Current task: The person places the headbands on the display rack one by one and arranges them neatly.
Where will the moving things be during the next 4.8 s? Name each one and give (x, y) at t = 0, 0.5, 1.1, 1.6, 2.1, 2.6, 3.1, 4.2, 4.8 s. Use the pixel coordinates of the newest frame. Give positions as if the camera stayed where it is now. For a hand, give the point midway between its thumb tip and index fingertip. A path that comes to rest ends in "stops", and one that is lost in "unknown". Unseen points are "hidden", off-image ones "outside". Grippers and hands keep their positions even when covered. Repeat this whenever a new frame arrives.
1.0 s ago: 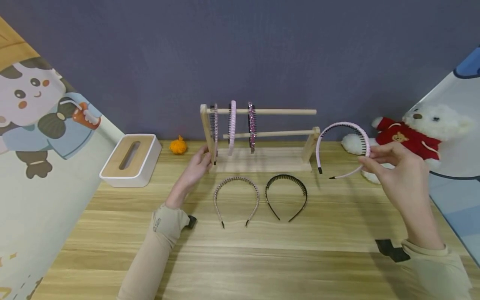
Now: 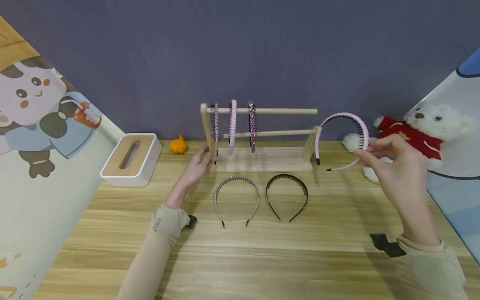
light pink padded headband: (343, 115) (343, 107) (337, 97) (330, 91) (320, 88) (305, 85) (292, 82) (273, 93) (271, 101)
right hand: (368, 149) (366, 142) (356, 135) (347, 130) (333, 128) (319, 125) (303, 120) (283, 128) (279, 134)

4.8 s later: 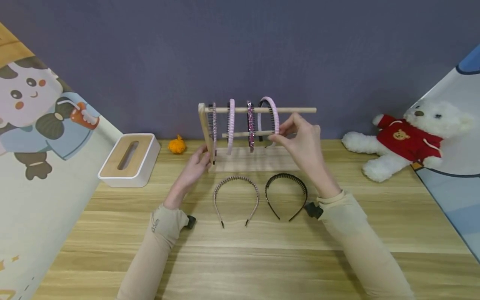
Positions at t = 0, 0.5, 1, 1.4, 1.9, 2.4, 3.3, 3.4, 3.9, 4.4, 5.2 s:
right hand: (278, 133) (279, 135) (281, 137) (288, 148) (299, 162) (300, 175) (303, 184) stops

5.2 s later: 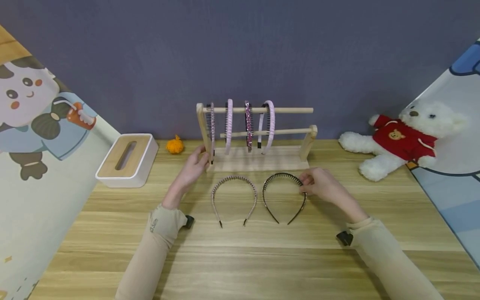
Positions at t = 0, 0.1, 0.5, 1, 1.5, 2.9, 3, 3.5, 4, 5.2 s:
black headband with silver rhinestones: (283, 174) (283, 173) (284, 170) (287, 165) (289, 159) (298, 148) (299, 147) (304, 143) (311, 137) (322, 124)
right hand: (302, 187) (303, 186) (305, 183) (308, 179) (312, 176) (321, 170) (321, 170) (323, 167) (328, 165) (336, 155)

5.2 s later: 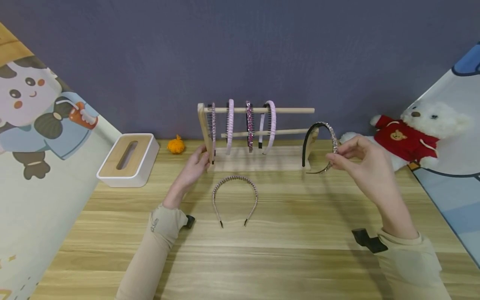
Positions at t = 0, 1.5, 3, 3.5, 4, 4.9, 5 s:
black headband with silver rhinestones: (323, 124) (329, 103) (307, 91) (298, 87) (292, 89) (286, 101) (286, 102)
right hand: (337, 155) (340, 136) (317, 124) (308, 120) (301, 120) (295, 133) (295, 133)

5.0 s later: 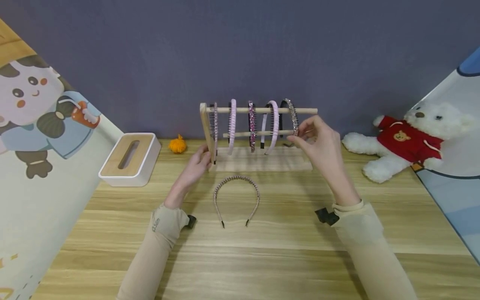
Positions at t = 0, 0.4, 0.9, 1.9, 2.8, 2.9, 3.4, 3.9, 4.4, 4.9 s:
thin pink beaded headband: (236, 177) (236, 177) (236, 177) (236, 177) (236, 177) (236, 177) (237, 177) (239, 175) (244, 172) (251, 168)
right hand: (298, 134) (300, 140) (285, 163) (256, 181) (254, 189) (255, 189) (256, 189) (258, 186) (264, 183) (273, 181)

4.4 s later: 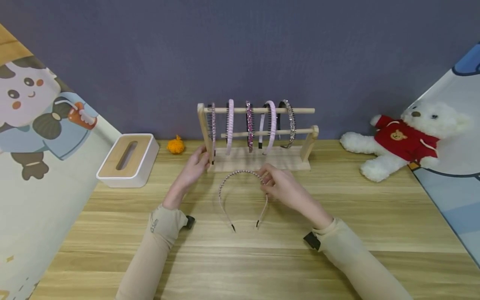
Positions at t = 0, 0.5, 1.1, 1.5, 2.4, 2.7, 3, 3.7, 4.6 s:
thin pink beaded headband: (242, 172) (249, 168) (261, 163) (273, 153) (327, 121) (340, 110) (343, 95) (333, 82) (295, 104)
right hand: (262, 183) (271, 181) (283, 176) (301, 170) (363, 156) (372, 147) (367, 134) (350, 118) (313, 131)

